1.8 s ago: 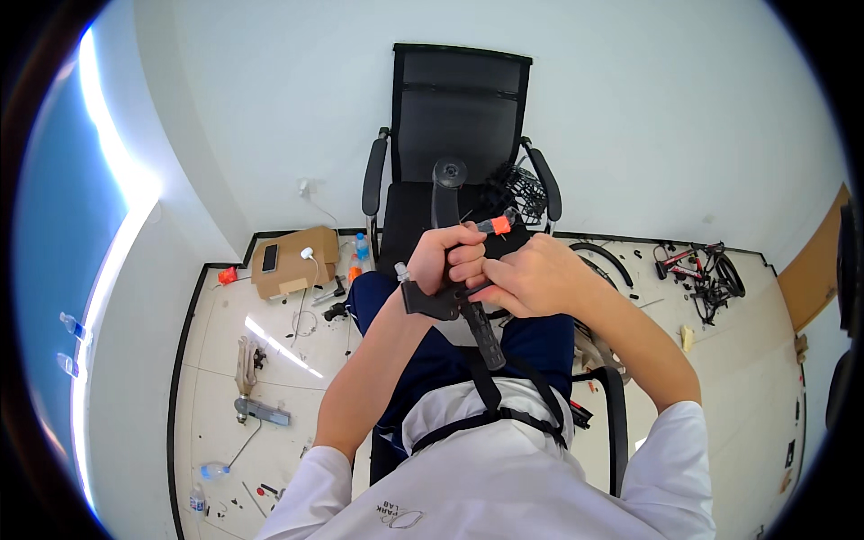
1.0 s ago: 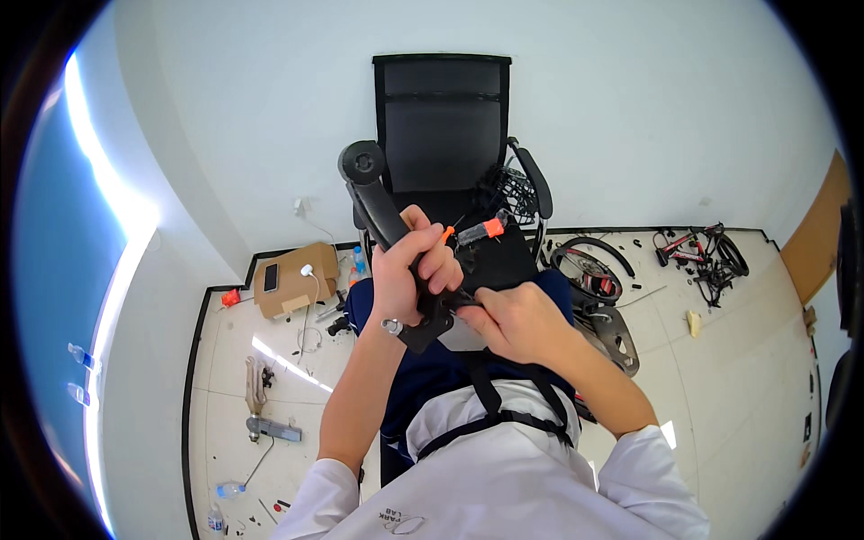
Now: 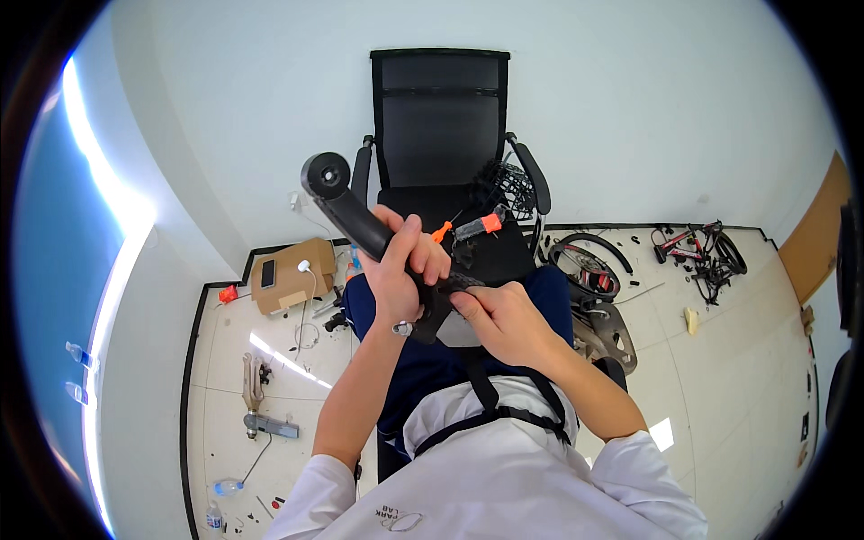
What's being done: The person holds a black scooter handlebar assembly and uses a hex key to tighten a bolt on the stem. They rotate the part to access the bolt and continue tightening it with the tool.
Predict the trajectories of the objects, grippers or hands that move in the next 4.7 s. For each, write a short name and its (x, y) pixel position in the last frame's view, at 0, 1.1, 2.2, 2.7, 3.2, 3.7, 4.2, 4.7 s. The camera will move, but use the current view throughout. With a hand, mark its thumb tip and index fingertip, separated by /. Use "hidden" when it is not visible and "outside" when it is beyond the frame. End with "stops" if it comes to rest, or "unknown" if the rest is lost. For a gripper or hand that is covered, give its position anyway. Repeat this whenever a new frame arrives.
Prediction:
black handlebar assembly: (391, 254) (393, 254) (409, 246) (439, 277) (410, 252) (389, 240) (363, 241) (392, 238)
left hand: (414, 219)/(401, 231) (399, 215)/(401, 231) (425, 208)/(424, 229) (453, 232)/(442, 255) (430, 216)/(429, 226) (396, 201)/(398, 215) (359, 194)/(361, 220) (415, 214)/(402, 231)
right hand: (453, 300)/(476, 316) (447, 307)/(479, 319) (456, 298)/(481, 314) (464, 312)/(503, 280) (438, 307)/(467, 294) (445, 291)/(462, 316) (470, 294)/(476, 285) (450, 249)/(422, 310)

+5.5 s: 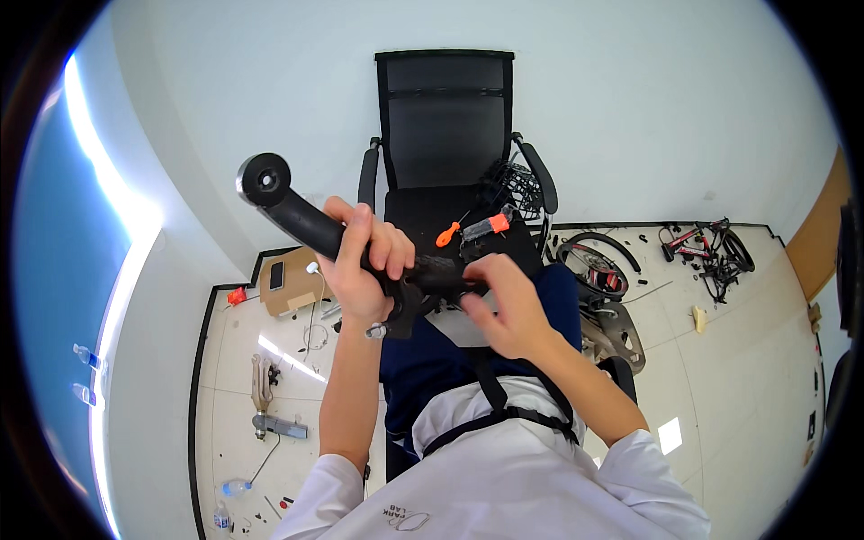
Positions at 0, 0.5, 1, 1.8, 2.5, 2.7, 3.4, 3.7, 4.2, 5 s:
black handlebar assembly: (358, 254) (338, 267) (349, 268) (369, 289) (406, 333) (425, 349) (460, 340) (415, 282) (386, 274) (361, 256)
black hex key: (456, 286) (441, 276) (425, 267) (453, 272) (476, 326) (477, 330) (500, 304) (490, 273) (495, 317) (460, 290)
left hand: (366, 211)/(359, 230) (350, 223)/(344, 240) (366, 225)/(359, 241) (383, 281)/(357, 277) (448, 331)/(431, 319) (470, 346)/(450, 337) (493, 341)/(477, 328) (409, 257)/(403, 252) (345, 250)/(356, 271) (299, 222)/(314, 246)
right hand: (460, 303)/(470, 272) (397, 318)/(429, 261) (406, 297)/(447, 290) (451, 322)/(464, 292) (450, 350)/(458, 352) (452, 350)/(464, 356) (477, 320)/(507, 329) (495, 277)/(503, 307) (498, 273)/(493, 295) (498, 307)/(493, 307)

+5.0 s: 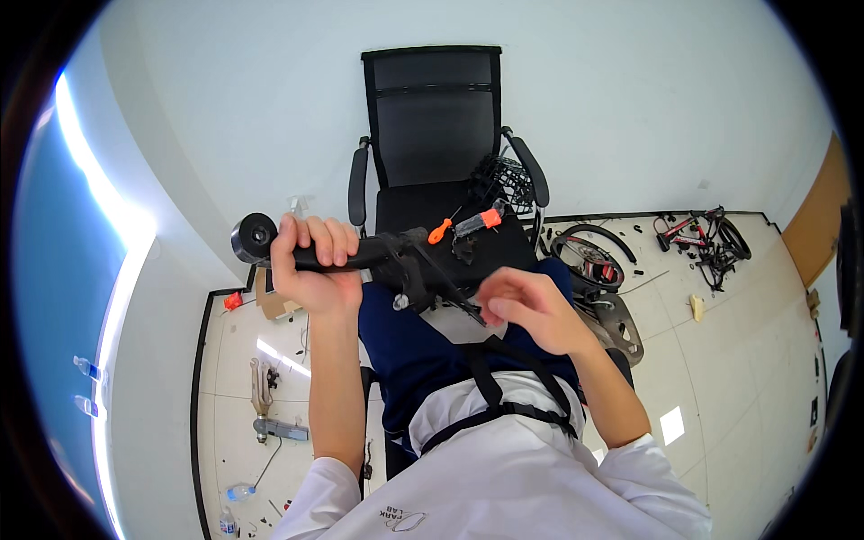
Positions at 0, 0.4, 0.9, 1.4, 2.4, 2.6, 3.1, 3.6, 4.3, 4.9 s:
black handlebar assembly: (348, 254) (383, 263) (384, 293) (352, 268) (426, 284) (430, 283) (423, 280) (418, 276) (359, 268) (376, 268)
black hex key: (450, 285) (458, 286) (470, 286) (483, 287) (532, 258) (520, 262) (505, 259) (510, 262) (498, 227) (482, 238)
left hand: (286, 223)/(301, 246) (410, 267)/(392, 247) (428, 269)/(414, 286) (343, 233)/(353, 257) (422, 230)/(422, 263) (431, 230)/(433, 264) (420, 225)/(427, 259) (405, 223)/(415, 259) (342, 232)/(363, 255) (365, 218)/(379, 255)
right hand: (489, 300)/(483, 301) (439, 265)/(442, 284) (451, 283)/(456, 310) (500, 302)/(507, 303) (501, 262)/(522, 293) (551, 259)/(527, 292) (518, 261)/(506, 296) (525, 273)/(495, 298) (501, 229)/(505, 244) (503, 292)/(523, 271)

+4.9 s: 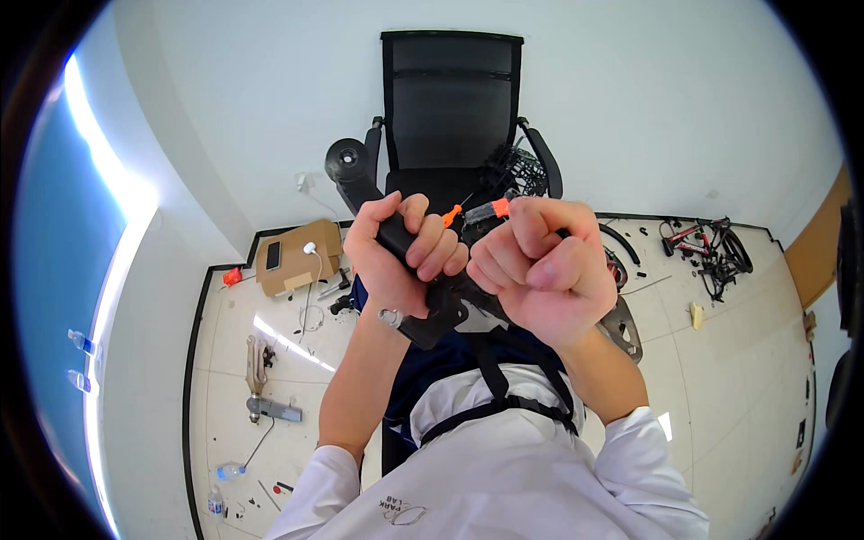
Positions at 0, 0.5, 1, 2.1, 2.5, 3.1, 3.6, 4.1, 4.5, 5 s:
black handlebar assembly: (400, 243) (427, 246) (449, 264) (462, 270) (380, 243) (368, 251) (386, 272) (390, 246) (423, 244) (468, 264)
black hex key: (526, 217) (514, 225) (530, 337) (477, 306) (466, 300) hidden hidden hidden hidden (487, 340)
left hand: (391, 190)/(403, 229) (420, 189)/(428, 232) (463, 206)/(456, 248) (498, 265)/(480, 284) (370, 204)/(390, 226) (386, 231)/(396, 240) (433, 263)/(422, 262) (419, 228)/(414, 244) (427, 192)/(432, 228) (481, 212)/(479, 250)
right hand: (542, 275)/(560, 255) (533, 210)/(514, 246) (506, 384)/(507, 368) (561, 448)/(559, 432) (480, 300)/(473, 299) (462, 282)/(474, 289) (471, 275)/(480, 290) (471, 283)/(484, 291) (469, 308)/(497, 305) (494, 344)/(526, 334)

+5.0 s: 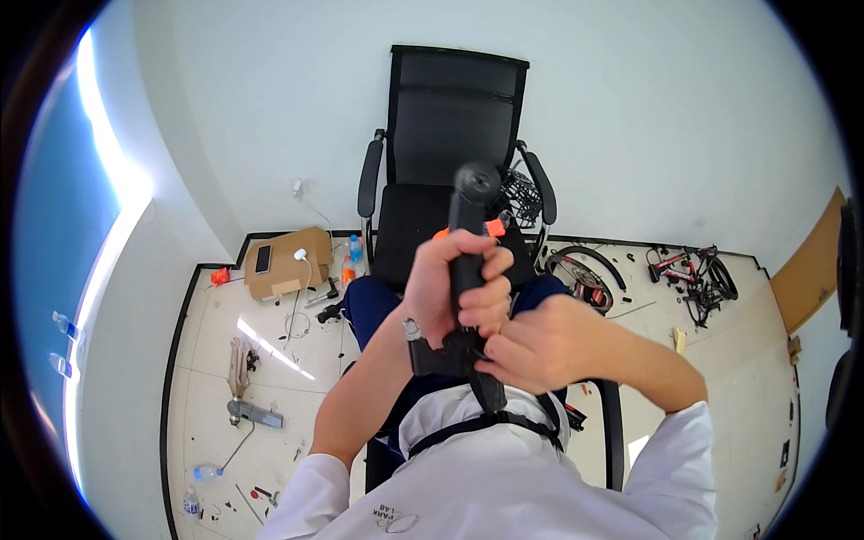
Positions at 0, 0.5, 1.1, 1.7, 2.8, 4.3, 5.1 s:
black handlebar assembly: (467, 283) (389, 276) (403, 321) (417, 262) (425, 270) (439, 277) (433, 289)
black hex key: (482, 356) (483, 318) (472, 294) hidden hidden (613, 304) (623, 314)
left hand: (483, 234)/(479, 270) (407, 266)/(416, 272) (459, 324)/(438, 299) (437, 256)/(428, 261) (428, 232)/(427, 257) (458, 242)/(449, 270) (452, 260)/(444, 289)
right hand: (488, 361)/(520, 352) (497, 320)/(501, 346) (478, 304)/(481, 325) (470, 316)/(479, 325) (467, 331)/(487, 336) (655, 256)/(634, 295) (638, 295)/(610, 325)

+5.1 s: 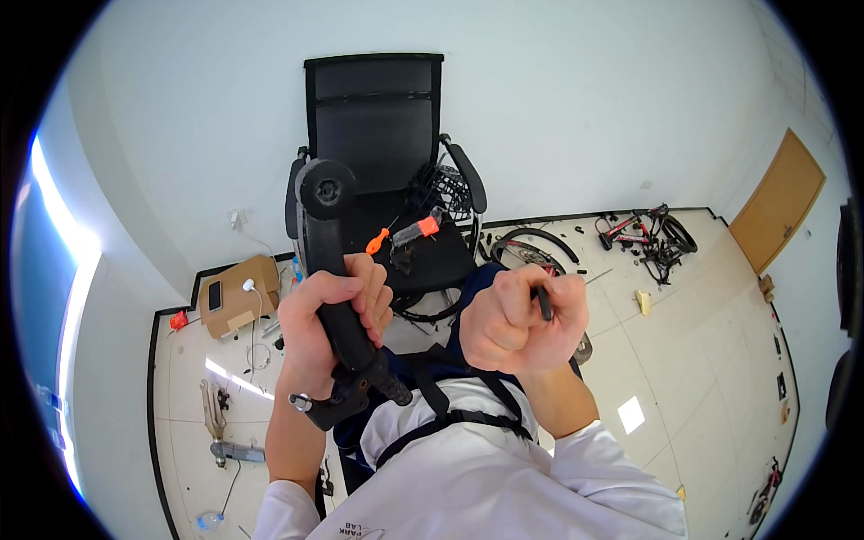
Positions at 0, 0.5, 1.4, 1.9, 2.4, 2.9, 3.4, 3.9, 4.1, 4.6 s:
black handlebar assembly: (337, 310) (296, 304) (297, 371) (279, 303) (377, 310) (375, 305) (266, 368) (270, 383) (296, 382) (355, 300)
black hex key: (543, 305) (400, 328) (379, 325) (377, 319) (384, 374) (379, 390) (363, 319) (364, 321) (367, 320) hidden
left hand: (349, 279)/(350, 308) (290, 276)/(305, 290) (346, 359)/(322, 342) (297, 302)/(302, 299) (391, 278)/(387, 302) (381, 266)/(383, 291) (298, 359)/(294, 335) (321, 370)/(306, 347) (351, 372)/(326, 348) (359, 257)/(356, 284)
right hand: (555, 283)/(533, 317) (415, 332)/(417, 344) (388, 322)/(398, 353) (382, 330)/(396, 335) (403, 376)/(438, 356) (401, 395)/(436, 373) (373, 318)/(386, 356) (374, 317)/(400, 351) (378, 315)/(403, 349) (377, 362)/(405, 345)

